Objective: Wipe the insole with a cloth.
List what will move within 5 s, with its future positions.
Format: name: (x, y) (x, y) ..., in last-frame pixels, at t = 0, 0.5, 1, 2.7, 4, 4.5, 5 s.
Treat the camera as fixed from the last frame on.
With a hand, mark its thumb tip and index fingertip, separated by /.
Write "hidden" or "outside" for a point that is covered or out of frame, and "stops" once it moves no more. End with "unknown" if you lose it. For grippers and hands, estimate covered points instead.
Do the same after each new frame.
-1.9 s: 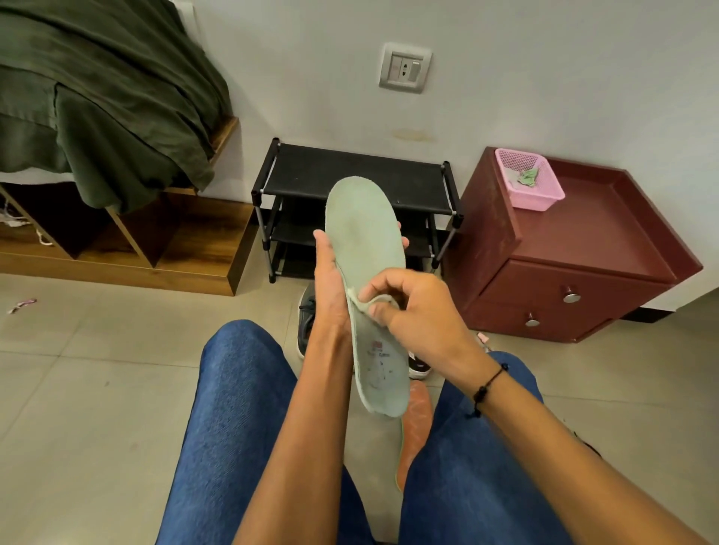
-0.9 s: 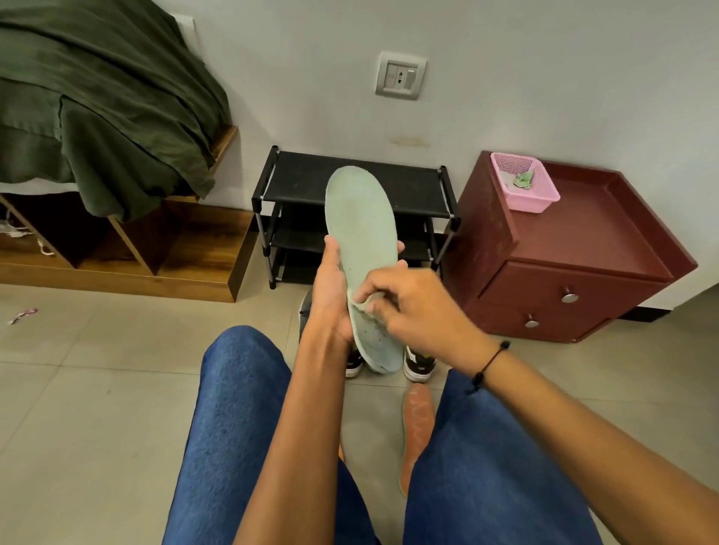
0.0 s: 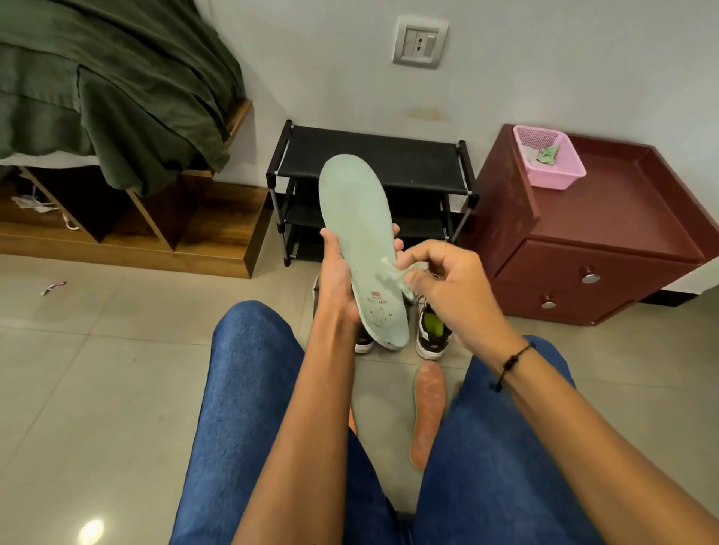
pale green insole: (364, 247) (367, 336) (378, 395) stops
orange insole with white marks: (428, 412) (428, 412) (428, 412) (421, 396) hidden hidden (404, 280)
small pale green cloth: (404, 275) (380, 353) (382, 402) (430, 388) (367, 180) (332, 153) (386, 145)
left hand: (325, 226)/(399, 231) (343, 314)/(374, 332) (372, 409)/(382, 401) (418, 381)/(423, 379) unknown
right hand: (406, 278)/(394, 269) (382, 360)/(375, 348) (387, 403)/(376, 393) (434, 388)/(431, 388) (372, 177)/(366, 174) (336, 156)/(330, 157) (392, 141)/(387, 143)

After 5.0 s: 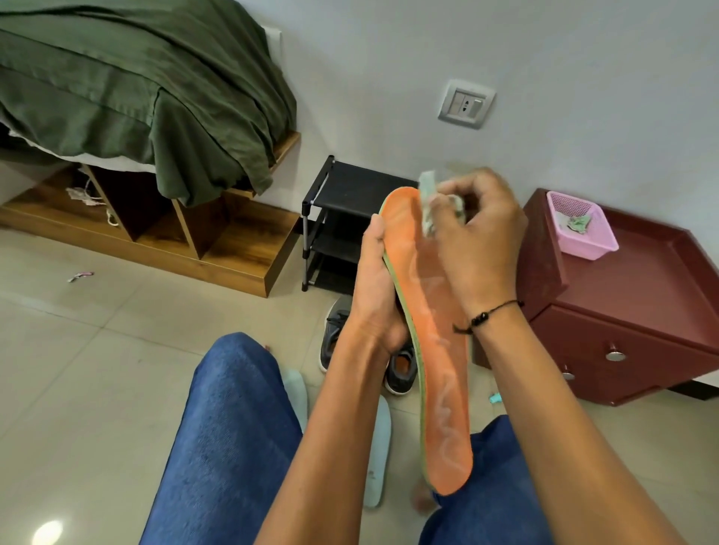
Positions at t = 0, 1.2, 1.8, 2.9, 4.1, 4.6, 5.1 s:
orange insole with white marks: (436, 337) (430, 351) (434, 361) (430, 360) (427, 378) (433, 332) (434, 329)
small pale green cloth: (435, 202) (437, 207) (423, 222) (447, 228) (414, 301) (470, 229) (441, 260)
left hand: (389, 220)/(446, 231) (398, 230)/(452, 238) (408, 236)/(455, 250) (404, 245)/(465, 264) (388, 243)/(453, 251) (396, 240)/(473, 262) (394, 240)/(468, 256)
right hand: (441, 200)/(436, 201) (442, 215)/(435, 211) (442, 227)/(426, 220) (459, 231)/(445, 225) (412, 300)/(409, 300) (479, 235)/(466, 224) (454, 261)/(444, 253)

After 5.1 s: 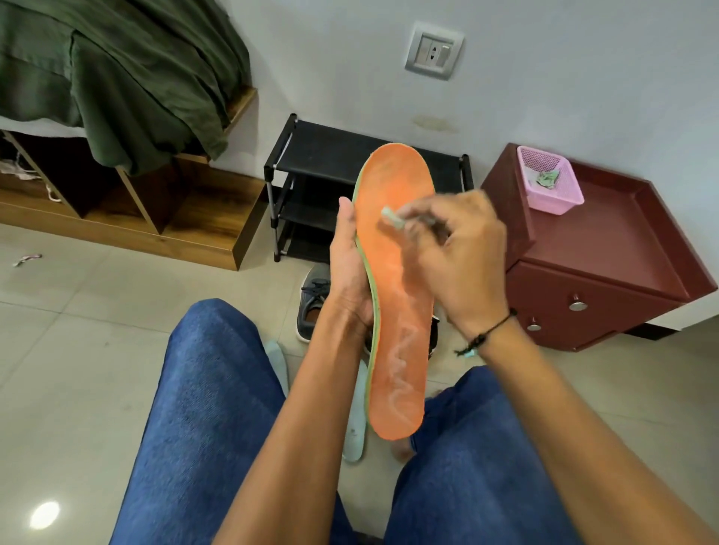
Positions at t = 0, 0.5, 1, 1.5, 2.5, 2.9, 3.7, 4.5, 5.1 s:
orange insole with white marks: (400, 292) (395, 309) (388, 310) (391, 317) (396, 305) (386, 315) (394, 315) (411, 300) (393, 286)
small pale green cloth: (399, 219) (376, 268) (366, 250) (367, 231) (409, 205) (377, 285) (404, 277) (421, 248) (373, 300)
left hand: (352, 201)/(429, 214) (360, 211)/(437, 228) (359, 209)/(432, 231) (362, 209)/(422, 224) (359, 210)/(429, 225) (355, 217)/(420, 224) (347, 227)/(421, 231) (373, 222)/(438, 240) (349, 238)/(430, 248)
right hand: (412, 219)/(402, 211) (389, 264)/(375, 256) (383, 248)/(367, 239) (381, 230)/(362, 223) (421, 210)/(405, 210) (381, 285)/(362, 279) (406, 278)/(395, 270) (426, 242)/(415, 234) (388, 300)/(366, 299)

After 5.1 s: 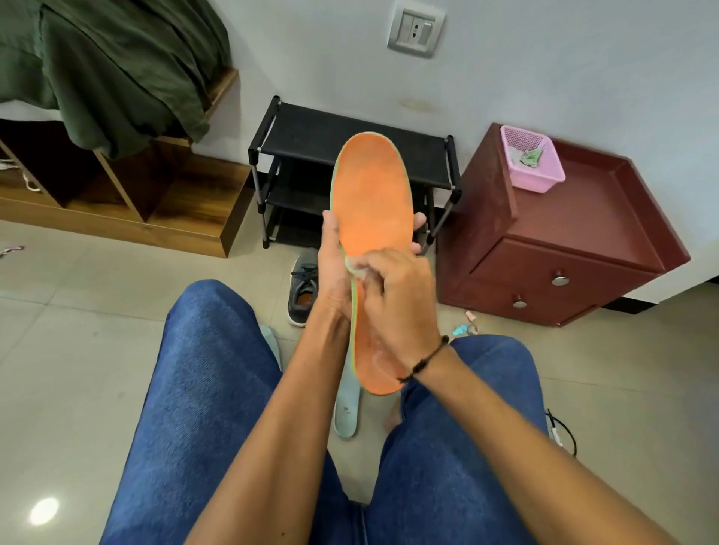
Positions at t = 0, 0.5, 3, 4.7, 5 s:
orange insole with white marks: (376, 256) (372, 263) hidden hidden (393, 267)
small pale green cloth: (356, 267) (358, 235) (377, 271) (376, 215) (401, 170)
right hand: (371, 267)/(350, 267) (368, 237)/(355, 237) (383, 263)/(367, 263) (385, 213)/(382, 219) (412, 173)/(403, 174)

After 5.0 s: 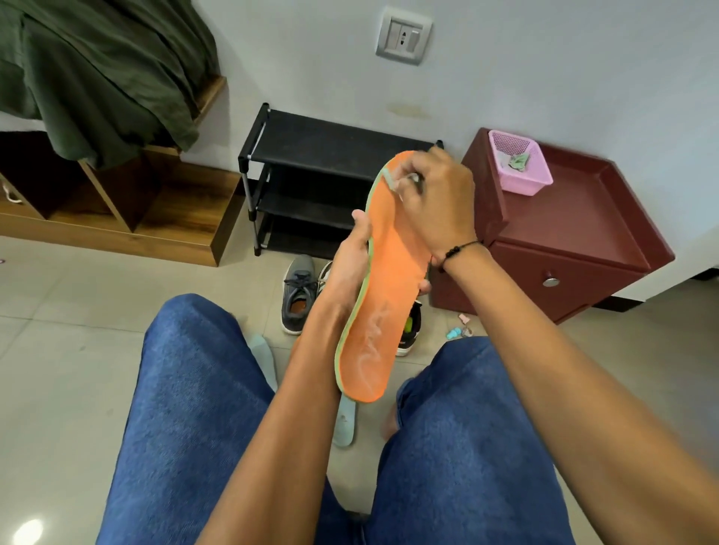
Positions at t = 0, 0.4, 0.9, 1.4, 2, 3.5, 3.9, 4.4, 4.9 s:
orange insole with white marks: (389, 275) (385, 281) (381, 287) (388, 279) (382, 271) (382, 321) (385, 324) (376, 328) (374, 321)
small pale green cloth: (394, 179) (390, 172) (372, 278) (405, 209) (400, 227) (417, 178) (381, 203) (368, 226) (364, 223)
right hand: (406, 181)/(396, 182) (407, 173)/(399, 179) (383, 283)/(382, 289) (416, 204)/(414, 216) (409, 220)/(414, 231) (429, 182)/(419, 181) (393, 207)/(386, 211) (370, 222)/(370, 238) (373, 216)/(372, 230)

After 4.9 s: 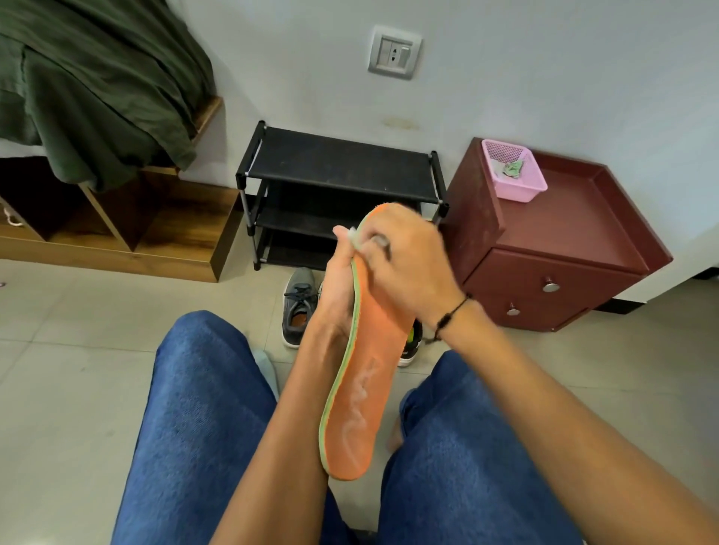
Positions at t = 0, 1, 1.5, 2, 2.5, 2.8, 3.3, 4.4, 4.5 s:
orange insole with white marks: (375, 335) (381, 331) (394, 332) (388, 305) (390, 239) (390, 238) (384, 250) (379, 246) (381, 234)
small pale green cloth: (362, 238) (389, 219) (390, 253) (417, 215) (376, 252) (393, 246) (365, 317) (395, 295) (399, 275)
left hand: (347, 232)/(397, 245) (350, 228)/(405, 244) (354, 237)/(403, 258) (361, 232)/(416, 254) (352, 237)/(402, 251) (356, 240)/(405, 255) (346, 240)/(410, 254) (347, 230)/(426, 244) (360, 232)/(422, 253)
right hand: (371, 231)/(370, 245) (404, 221)/(394, 227) (400, 251)/(398, 261) (412, 212)/(411, 209) (381, 261)/(373, 260) (397, 247)/(386, 244) (369, 317)/(358, 316) (400, 287)/(390, 283) (405, 272)/(390, 267)

